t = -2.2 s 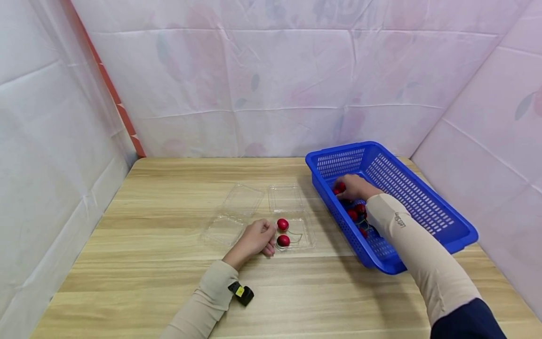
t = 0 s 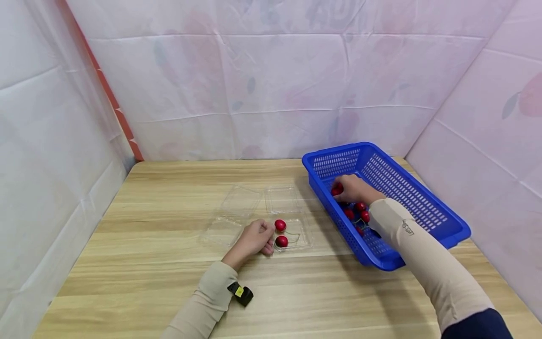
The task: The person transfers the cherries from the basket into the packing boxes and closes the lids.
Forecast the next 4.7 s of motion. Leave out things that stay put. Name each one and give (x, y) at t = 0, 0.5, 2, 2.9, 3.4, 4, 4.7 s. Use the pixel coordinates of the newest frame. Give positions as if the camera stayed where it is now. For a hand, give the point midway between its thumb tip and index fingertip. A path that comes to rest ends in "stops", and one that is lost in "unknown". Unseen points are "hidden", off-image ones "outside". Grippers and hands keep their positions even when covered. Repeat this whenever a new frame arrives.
pair of red cherries: (338, 190) (340, 190) (341, 190) (339, 194) (336, 198) (328, 203) (320, 206)
right hand: (343, 195) (346, 195) (345, 195) (343, 198) (339, 202) (332, 208) (324, 212)

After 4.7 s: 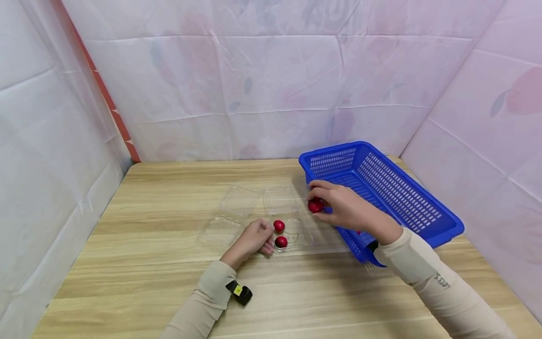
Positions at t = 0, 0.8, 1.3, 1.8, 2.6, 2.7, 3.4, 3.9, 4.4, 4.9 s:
pair of red cherries: (317, 204) (308, 210) (299, 220) (297, 227) (296, 225) stops
right hand: (321, 210) (312, 215) (303, 226) (300, 233) (298, 229) (297, 230) (295, 228) (295, 229) (297, 226) (292, 249)

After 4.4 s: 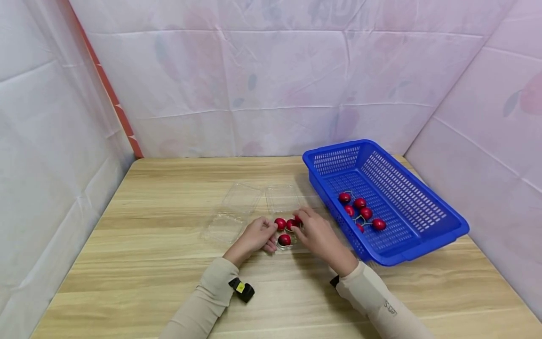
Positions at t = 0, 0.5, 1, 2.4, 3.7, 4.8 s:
right hand: (301, 224) (295, 247) (295, 248) (291, 247) (333, 192) (350, 178)

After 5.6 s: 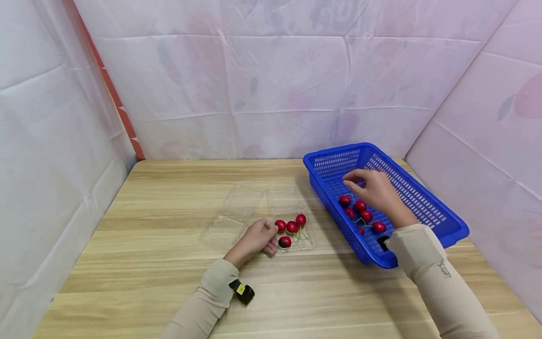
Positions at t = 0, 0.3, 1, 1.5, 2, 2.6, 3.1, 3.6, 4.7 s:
right hand: (354, 181) (354, 180) (354, 190) (355, 198) (355, 202) stops

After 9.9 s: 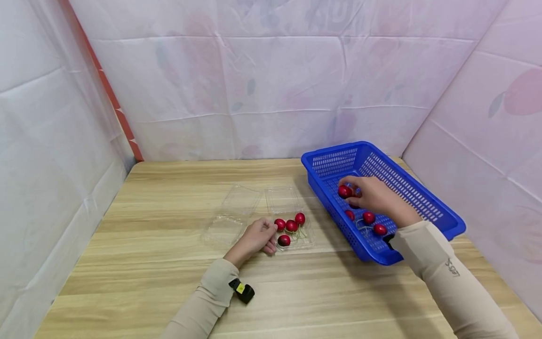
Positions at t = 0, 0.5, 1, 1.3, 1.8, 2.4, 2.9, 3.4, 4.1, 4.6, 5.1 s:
pair of red cherries: (350, 196) (349, 194) (347, 194) (346, 194) (346, 194) (344, 197) (342, 201) (337, 203) (329, 212) (322, 216) (316, 222)
right hand: (353, 195) (352, 194) (351, 195) (350, 196) (349, 196) (347, 201) (344, 204) (339, 207) (331, 214) (325, 218) (316, 224)

